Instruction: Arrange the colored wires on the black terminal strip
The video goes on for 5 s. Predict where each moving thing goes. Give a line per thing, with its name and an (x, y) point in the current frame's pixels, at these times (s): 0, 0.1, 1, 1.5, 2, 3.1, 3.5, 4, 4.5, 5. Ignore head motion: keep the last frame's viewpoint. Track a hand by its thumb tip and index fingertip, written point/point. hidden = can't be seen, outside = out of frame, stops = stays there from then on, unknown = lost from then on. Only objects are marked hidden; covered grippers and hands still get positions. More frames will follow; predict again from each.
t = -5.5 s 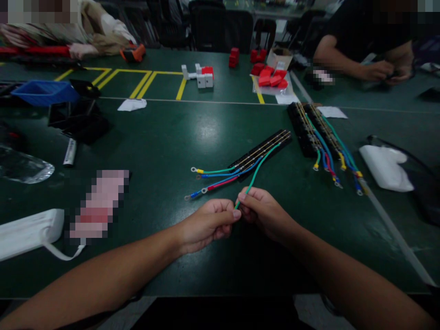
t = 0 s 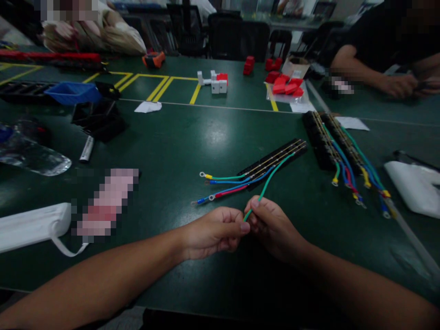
left hand: (251, 226)/(241, 232) (251, 225)/(242, 233) (251, 227)/(249, 239) (252, 228)/(250, 240) (251, 228)/(248, 240) (252, 232)/(244, 234) (253, 230)/(249, 241) (254, 230)/(250, 239) (253, 230)/(250, 239) (254, 231)/(248, 236)

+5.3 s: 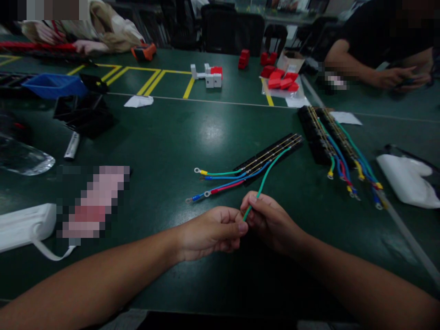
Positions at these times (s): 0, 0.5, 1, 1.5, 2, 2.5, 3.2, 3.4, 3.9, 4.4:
left hand: (250, 227)/(243, 231) (251, 226)/(243, 231) (250, 225)/(243, 232) (251, 225)/(243, 232) (251, 224)/(246, 233) (251, 227)/(245, 238) (250, 225)/(244, 241) (252, 226)/(243, 239) (246, 229)/(234, 231) (239, 222)/(232, 226)

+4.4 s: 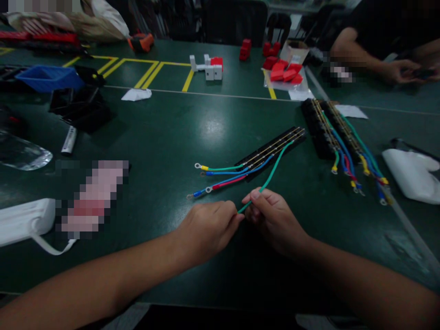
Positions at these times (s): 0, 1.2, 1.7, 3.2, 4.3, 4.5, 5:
left hand: (240, 218)/(232, 221) (240, 214)/(232, 222) (241, 212)/(234, 221) (250, 217)/(251, 232) stops

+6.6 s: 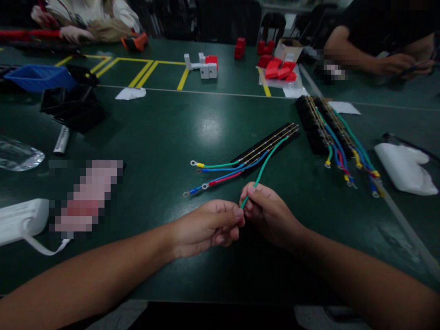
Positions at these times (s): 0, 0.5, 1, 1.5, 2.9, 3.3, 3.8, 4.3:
left hand: (245, 212)/(242, 225) (243, 211)/(244, 224) (245, 212)/(243, 225) (246, 211)/(244, 225) (243, 229)/(250, 223) (243, 225)/(247, 226) (244, 230)/(247, 226) (246, 218)/(241, 220)
right hand: (246, 185)/(244, 198) (247, 185)/(244, 198) (247, 185)/(242, 198) (245, 186)/(242, 198) (239, 196)/(242, 211) (235, 198)/(239, 214) stops

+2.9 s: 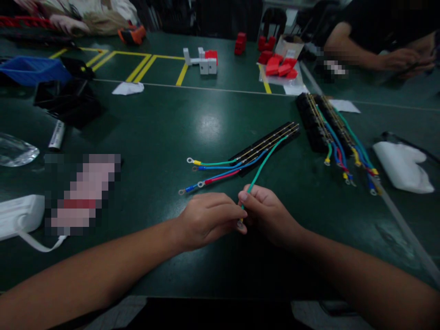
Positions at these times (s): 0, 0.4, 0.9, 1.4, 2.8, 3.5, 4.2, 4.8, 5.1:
left hand: (242, 225)/(249, 220) (242, 221)/(246, 222) (243, 227)/(246, 222) (245, 214)/(240, 217) (251, 232)/(242, 222) (247, 231)/(244, 222) (245, 232)/(247, 221) stops

